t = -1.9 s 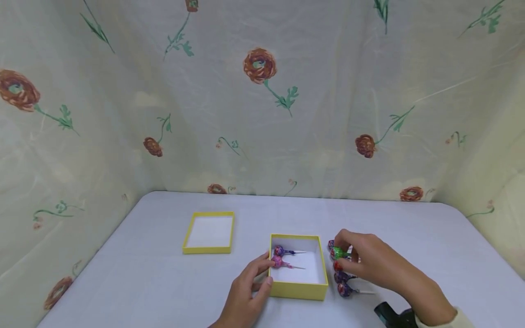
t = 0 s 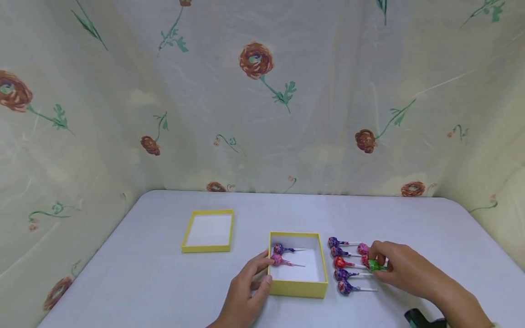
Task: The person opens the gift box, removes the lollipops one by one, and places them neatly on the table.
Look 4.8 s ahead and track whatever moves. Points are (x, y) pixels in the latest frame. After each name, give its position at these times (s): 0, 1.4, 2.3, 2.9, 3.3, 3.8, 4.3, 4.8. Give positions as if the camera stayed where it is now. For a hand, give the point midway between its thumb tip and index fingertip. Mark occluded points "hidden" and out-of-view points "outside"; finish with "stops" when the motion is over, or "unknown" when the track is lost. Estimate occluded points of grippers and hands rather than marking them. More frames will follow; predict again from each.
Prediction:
right hand: (368, 261) (367, 267) (368, 266) (368, 265) (368, 266) (365, 267) (356, 262) (336, 250)

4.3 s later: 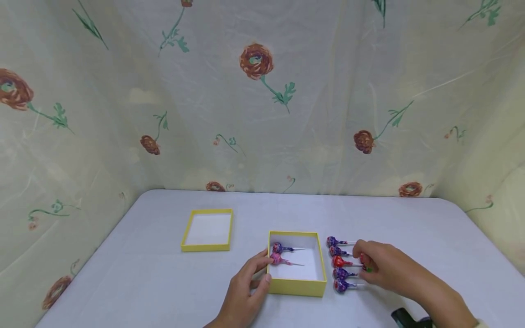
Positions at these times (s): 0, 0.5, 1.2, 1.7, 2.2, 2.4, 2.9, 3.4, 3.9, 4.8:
right hand: (355, 261) (334, 249) (308, 237) (293, 241) (282, 246) (283, 250) (281, 254) (280, 255) (281, 258) (281, 261)

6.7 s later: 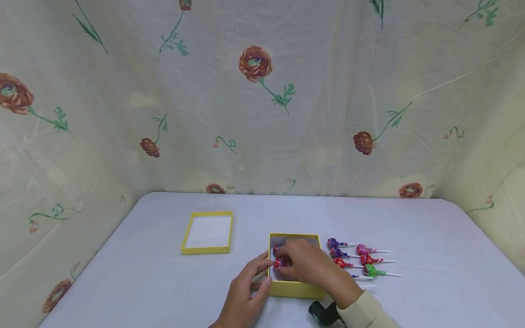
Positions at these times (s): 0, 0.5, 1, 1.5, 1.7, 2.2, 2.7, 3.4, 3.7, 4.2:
pink lollipop: (280, 263) (280, 260) (280, 250) (289, 242) (296, 243) (323, 247) (353, 255) (373, 276) (374, 279) (373, 284)
right hand: (281, 258) (281, 255) (281, 248) (289, 239) (295, 240) (321, 244) (347, 251) (365, 270) (366, 274) (366, 279)

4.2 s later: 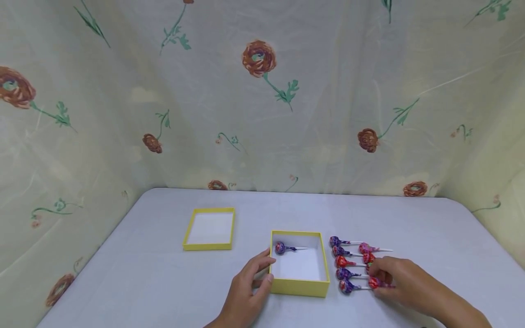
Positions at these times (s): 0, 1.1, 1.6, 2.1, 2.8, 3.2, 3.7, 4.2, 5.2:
right hand: (369, 278) (370, 276) (372, 276) (373, 274) (367, 270) (349, 255) (325, 242) (302, 233) (284, 240)

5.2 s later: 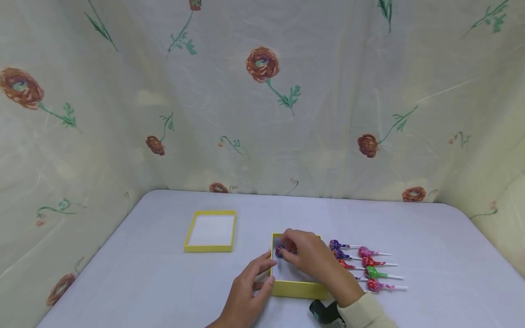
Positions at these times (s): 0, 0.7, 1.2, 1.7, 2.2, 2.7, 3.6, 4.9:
right hand: (285, 242) (286, 247) (286, 250) (286, 250) (285, 254) (285, 255) (286, 252) (290, 243)

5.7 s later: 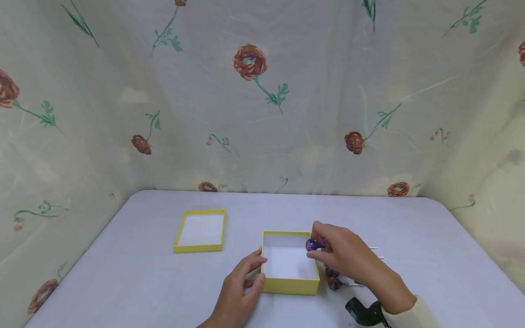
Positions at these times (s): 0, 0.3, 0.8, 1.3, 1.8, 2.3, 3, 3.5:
purple lollipop: (313, 245) (328, 252) (353, 264) (363, 279) (368, 288) stops
right hand: (313, 244) (328, 250) (349, 261) (361, 277) (362, 282) stops

